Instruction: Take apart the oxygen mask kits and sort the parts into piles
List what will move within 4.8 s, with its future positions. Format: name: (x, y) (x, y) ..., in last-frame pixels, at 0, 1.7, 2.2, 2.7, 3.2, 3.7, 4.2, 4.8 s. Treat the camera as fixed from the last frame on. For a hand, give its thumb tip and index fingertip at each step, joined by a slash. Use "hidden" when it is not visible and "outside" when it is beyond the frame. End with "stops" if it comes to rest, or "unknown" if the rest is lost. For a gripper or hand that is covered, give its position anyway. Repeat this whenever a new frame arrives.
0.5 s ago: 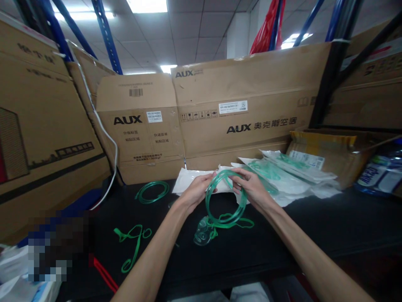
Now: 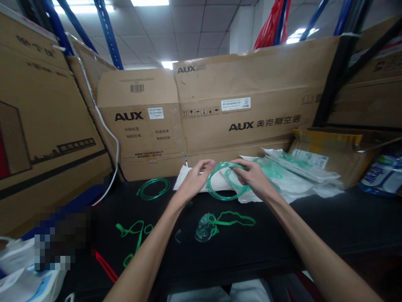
coiled green oxygen tubing: (226, 181) hidden (155, 187) stops
clear oxygen mask: (205, 227) (205, 227) (205, 227) (205, 227) (205, 227) (205, 227) (211, 222) (210, 195)
green elastic strap: (234, 220) (234, 220) (234, 220) (234, 220) (234, 220) (234, 220) (225, 237) (222, 219)
right hand: (229, 166)/(227, 165) (180, 184)/(178, 187) (224, 215)/(218, 200) (229, 214)/(222, 199) (228, 214)/(221, 202) (225, 215)/(217, 209) (214, 217)/(208, 208) (211, 193)/(207, 192)

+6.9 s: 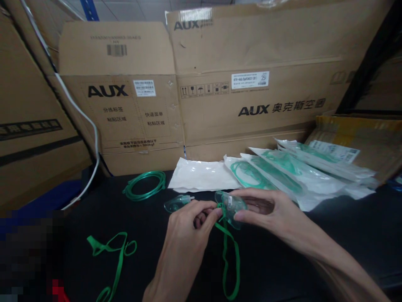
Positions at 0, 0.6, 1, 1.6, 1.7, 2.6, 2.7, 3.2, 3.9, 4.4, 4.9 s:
clear oxygen mask: (231, 208) (236, 205) (234, 213) (241, 198) (245, 193) (241, 188) (243, 187) (241, 188) (237, 194) (221, 210) (220, 217)
green elastic strap: (229, 252) (226, 247) (222, 249) (223, 249) (223, 250) (234, 247) (238, 250) (113, 212) (122, 257) (73, 300) (73, 300)
metal nose clip: (230, 201) (231, 203) (231, 209) (237, 194) (240, 188) hidden hidden hidden hidden (211, 210) (205, 214)
left hand: (218, 210)/(220, 209) (215, 217)/(221, 222) (220, 223)/(225, 228) (223, 218)/(226, 235) (223, 218)/(225, 236) (237, 250)/(235, 245) (233, 247)/(237, 248) (125, 208)/(124, 209) (114, 263)/(132, 238) (178, 220)/(182, 218) (203, 212)/(203, 224)
right hand: (231, 216)/(223, 197) (234, 211)/(229, 198) (232, 220)/(225, 203) (239, 202)/(235, 189) (240, 198)/(237, 186) (236, 188)/(236, 179) (236, 188)/(236, 179) (237, 189)/(234, 180) (234, 197)/(230, 186) (221, 220)/(215, 204) (218, 234)/(212, 214)

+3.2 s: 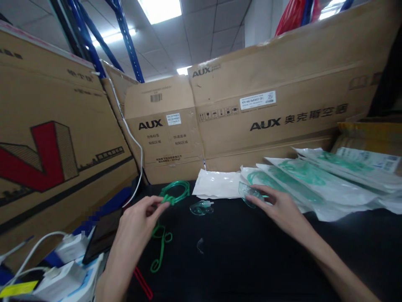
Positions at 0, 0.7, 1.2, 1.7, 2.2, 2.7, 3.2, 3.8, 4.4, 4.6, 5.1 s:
clear oxygen mask: (252, 195) (250, 200) (235, 213) (233, 216) (234, 215) (236, 218) (237, 224) (238, 222) (241, 224) (243, 228) (240, 222)
green elastic strap: (165, 202) (165, 238) (149, 237) stops
left hand: (168, 203)/(167, 205) (159, 244)/(169, 230) (201, 214)/(204, 215) (219, 210)/(220, 221) (222, 213)/(225, 210) (224, 216)/(225, 213) (226, 217)/(226, 214) (229, 216)/(229, 217) (231, 218)/(230, 221) (230, 222)/(228, 214) (228, 228)/(230, 212)
right hand: (248, 195)/(247, 188) (246, 202)/(244, 193) (235, 220)/(230, 207) (231, 227)/(227, 212) (230, 222)/(224, 203) (231, 216)/(224, 210) (230, 219)/(221, 211) (232, 213)/(221, 202) (234, 213)/(223, 211) (235, 212)/(227, 219) (231, 228)/(227, 217)

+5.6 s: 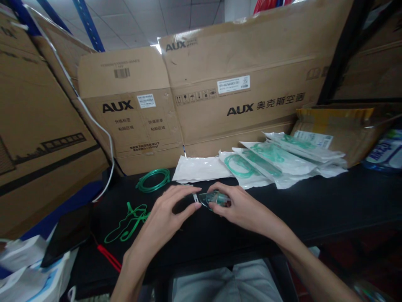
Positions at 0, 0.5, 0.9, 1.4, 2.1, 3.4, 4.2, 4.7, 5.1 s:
clear oxygen mask: (214, 199) (216, 198) (214, 198) (215, 194) (189, 186) (185, 191) stops
metal nose clip: (196, 199) (183, 220) (183, 220) (179, 222) (174, 224) stops
white and clear plastic pouch: (303, 147) (303, 147) (303, 147) (303, 147) (303, 147) (303, 147) (303, 147) (294, 138) (275, 144)
coiled green oxygen tubing: hidden hidden hidden hidden hidden hidden hidden (295, 143) (270, 148)
left hand: (199, 206)/(202, 193) (189, 228)/(192, 214) (189, 226)/(187, 212) (175, 220)/(182, 214) (177, 185)/(173, 189) (179, 191)/(173, 202) (171, 178)/(169, 182) (208, 187)/(210, 195) (249, 183)/(245, 178)
right hand: (211, 205)/(208, 197) (213, 204)/(209, 194) (212, 205)/(207, 193) (213, 200)/(207, 189) (190, 190)/(184, 180) (188, 193)/(182, 186) (243, 142)/(240, 142) (290, 131)/(293, 125) unknown

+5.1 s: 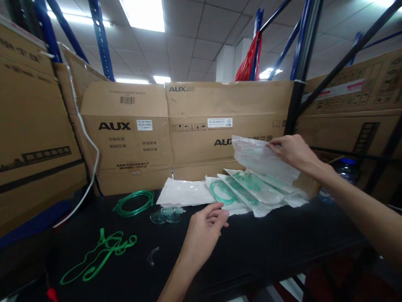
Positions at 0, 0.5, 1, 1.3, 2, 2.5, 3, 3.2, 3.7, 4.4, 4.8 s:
white and clear plastic pouch: (249, 176) (212, 186) (211, 190) (214, 191) (188, 180) (191, 190) (185, 191) stops
coiled green oxygen tubing: (248, 178) (210, 184) (209, 185) (213, 185) (242, 202) (252, 217) (244, 220) (244, 224) (229, 239) (218, 246) (216, 249)
clear oxygen mask: hidden (201, 181) (201, 180) (203, 179) (229, 192) (237, 199) (234, 204) (233, 207) (216, 221) (209, 230) (200, 232)
green elastic strap: hidden (208, 183) (207, 183) (210, 182) (233, 200) (243, 213) (240, 214) (241, 216) (229, 235) (219, 243) (216, 243)
left hand: (230, 209)/(227, 205) (209, 187)/(209, 183) (205, 190)/(204, 183) (207, 189)/(209, 191) (174, 178)/(180, 182) (179, 183)/(175, 197) (192, 195)/(191, 191) (196, 196)/(194, 192) (194, 189)/(184, 182) (208, 207)/(205, 210) (209, 229)/(209, 225)

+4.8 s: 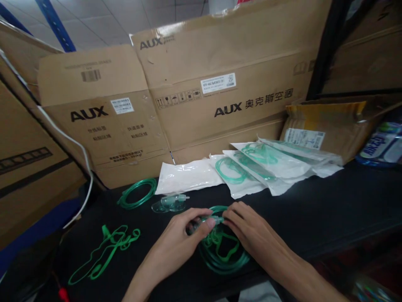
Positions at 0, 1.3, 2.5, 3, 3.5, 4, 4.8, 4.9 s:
coiled green oxygen tubing: (225, 241) (220, 243) (251, 214) (175, 196) (133, 190) (131, 196) stops
clear oxygen mask: (202, 225) (183, 244) hidden (197, 237) (197, 237) (197, 237) (198, 243) (197, 235)
green elastic strap: (221, 244) (198, 258) (213, 250) (213, 250) (213, 250) (213, 250) (211, 256) (207, 252)
left hand: (213, 222)/(215, 213) (197, 232)/(198, 244) (229, 211)/(220, 187) (162, 179)/(164, 173) (121, 182)/(123, 188) (139, 188)/(137, 188) (188, 234)/(190, 245) (189, 233)/(193, 241)
right hand: (229, 220)/(221, 223) (228, 236)/(212, 227) (244, 195)/(227, 193) (234, 183)/(225, 156) (252, 213)/(246, 198) (227, 226)/(219, 224) (202, 230)/(199, 233) (202, 224)/(199, 227)

